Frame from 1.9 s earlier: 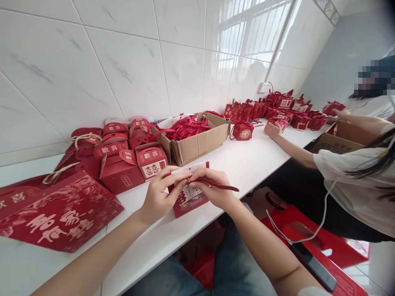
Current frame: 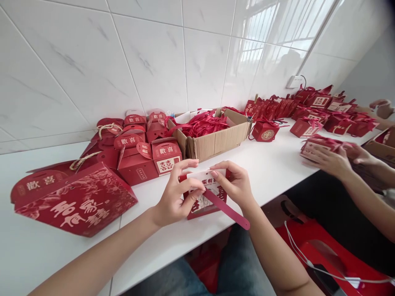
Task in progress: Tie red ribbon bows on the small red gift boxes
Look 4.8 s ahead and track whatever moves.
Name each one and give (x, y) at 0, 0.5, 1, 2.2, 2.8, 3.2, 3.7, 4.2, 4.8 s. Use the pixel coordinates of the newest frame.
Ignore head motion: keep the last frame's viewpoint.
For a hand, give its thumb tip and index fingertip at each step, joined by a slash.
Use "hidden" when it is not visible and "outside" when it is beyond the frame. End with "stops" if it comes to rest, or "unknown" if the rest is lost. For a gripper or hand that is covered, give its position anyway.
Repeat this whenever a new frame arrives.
dark red handle strap: (225, 208) (222, 199) stops
small red gift box with ribbon bow: (321, 151) (321, 151) (277, 148) (265, 160) (269, 160) (270, 159) (269, 160) (265, 163) (267, 146)
right hand: (212, 173)/(210, 173) (221, 173)/(218, 160) (283, 160)/(299, 152) (246, 178)/(289, 168) (250, 178)/(308, 179) (254, 177)/(316, 182) (253, 179)/(315, 181) (251, 181)/(309, 179) (250, 198)/(253, 186)

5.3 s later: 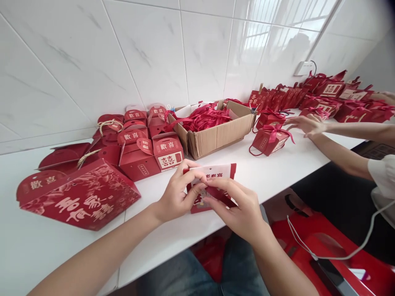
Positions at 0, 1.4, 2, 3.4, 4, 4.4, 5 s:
red and white gift box: (213, 186) (208, 193) (219, 202) (217, 201) (211, 199) (210, 198) (211, 194)
dark red handle strap: (217, 194) (225, 187) (237, 219) (253, 194) (239, 222) (240, 225) (240, 220)
left hand: (205, 182)/(206, 185) (203, 185)/(201, 174) (224, 229)/(207, 218) (225, 225)/(212, 228) (223, 222)/(211, 225) (224, 225)/(216, 219) (223, 221)/(227, 207)
right hand: (208, 200)/(206, 185) (217, 179)/(213, 178) (228, 218)/(245, 225) (259, 196)/(253, 182) (237, 214)/(227, 206) (240, 216)/(227, 217) (238, 214)/(227, 212)

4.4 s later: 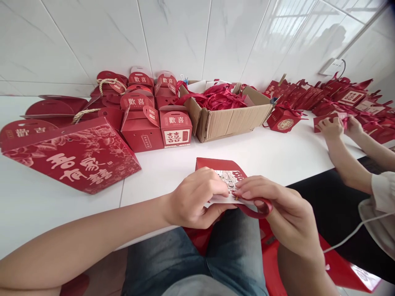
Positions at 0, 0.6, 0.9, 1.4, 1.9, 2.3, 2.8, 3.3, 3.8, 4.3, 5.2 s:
red and white gift box: (223, 179) (224, 175) (226, 174) (226, 174) (228, 174) (232, 173) (233, 170) (226, 169) (232, 168) (244, 175) (296, 131)
dark red handle strap: (256, 210) (256, 206) (255, 206) (252, 212) (255, 214) (245, 218) (244, 208) (243, 204) (254, 201) (264, 191) (316, 113)
left hand: (235, 207)/(231, 200) (234, 204)/(244, 190) (234, 204)/(241, 190) (228, 201)/(238, 196) (230, 202)/(242, 199) (231, 198)/(235, 200) (233, 192)/(233, 191) (229, 192)/(227, 185) (232, 193)/(235, 188) (234, 186)/(236, 186) unknown
right hand: (255, 202)/(244, 200) (252, 200)/(242, 195) (250, 201)/(242, 198) (244, 208)/(240, 198) (247, 208)/(234, 195) (237, 208)/(228, 195) (243, 196)/(228, 187) (244, 194)/(228, 179) (233, 196)/(236, 184) (230, 196)/(241, 174) (268, 159)/(292, 157)

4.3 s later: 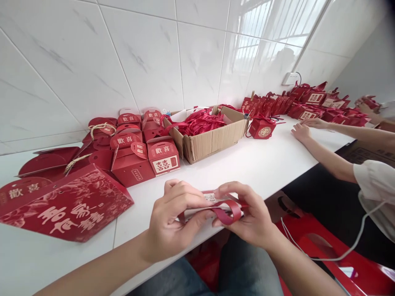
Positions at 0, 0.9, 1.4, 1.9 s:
red and white gift box: (209, 201) (272, 138) stops
dark red handle strap: (227, 212) (284, 121) stops
red floral gift box with gold characters: (73, 207) (73, 207) (71, 213) (137, 200)
right hand: (216, 218)/(219, 195) (258, 168)/(279, 161) (256, 168)/(272, 163) (264, 158)/(271, 151)

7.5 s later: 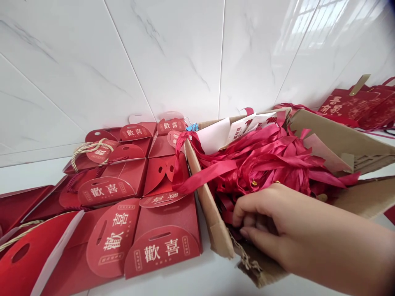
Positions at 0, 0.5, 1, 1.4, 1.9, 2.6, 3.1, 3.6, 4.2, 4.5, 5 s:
dark red handle strap: hidden (237, 218) (246, 216) hidden hidden hidden hidden hidden hidden hidden hidden
right hand: (248, 223)/(247, 240) (261, 226)/(257, 239) (265, 213)/(265, 215) unknown

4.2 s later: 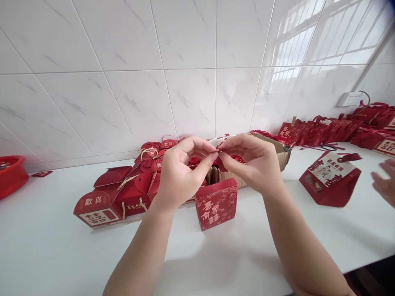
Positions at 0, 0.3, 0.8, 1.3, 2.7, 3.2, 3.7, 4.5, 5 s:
red floral gift box with gold characters: (217, 205) (217, 205) (217, 205) (217, 205) (218, 204) (217, 207) (218, 203) (207, 203) (213, 199)
dark red handle strap: (221, 161) (230, 181) (235, 184) (246, 189) (244, 192) (221, 177) (224, 169) (224, 183) (222, 171)
left hand: (216, 154)/(214, 153) (220, 167)/(231, 158) (223, 177)/(228, 179) (234, 176)/(233, 186) (204, 195)/(206, 197) (208, 184)/(205, 191) (211, 180)/(209, 188) (215, 180)/(207, 183) (210, 167)/(198, 172)
right hand: (221, 157)/(221, 153) (234, 171)/(236, 171) (237, 175)/(231, 191) (248, 179)/(240, 197) (240, 191)/(233, 200) (227, 178)/(220, 182) (225, 173)/(221, 168) (229, 181)/(218, 182) (243, 175)/(236, 170)

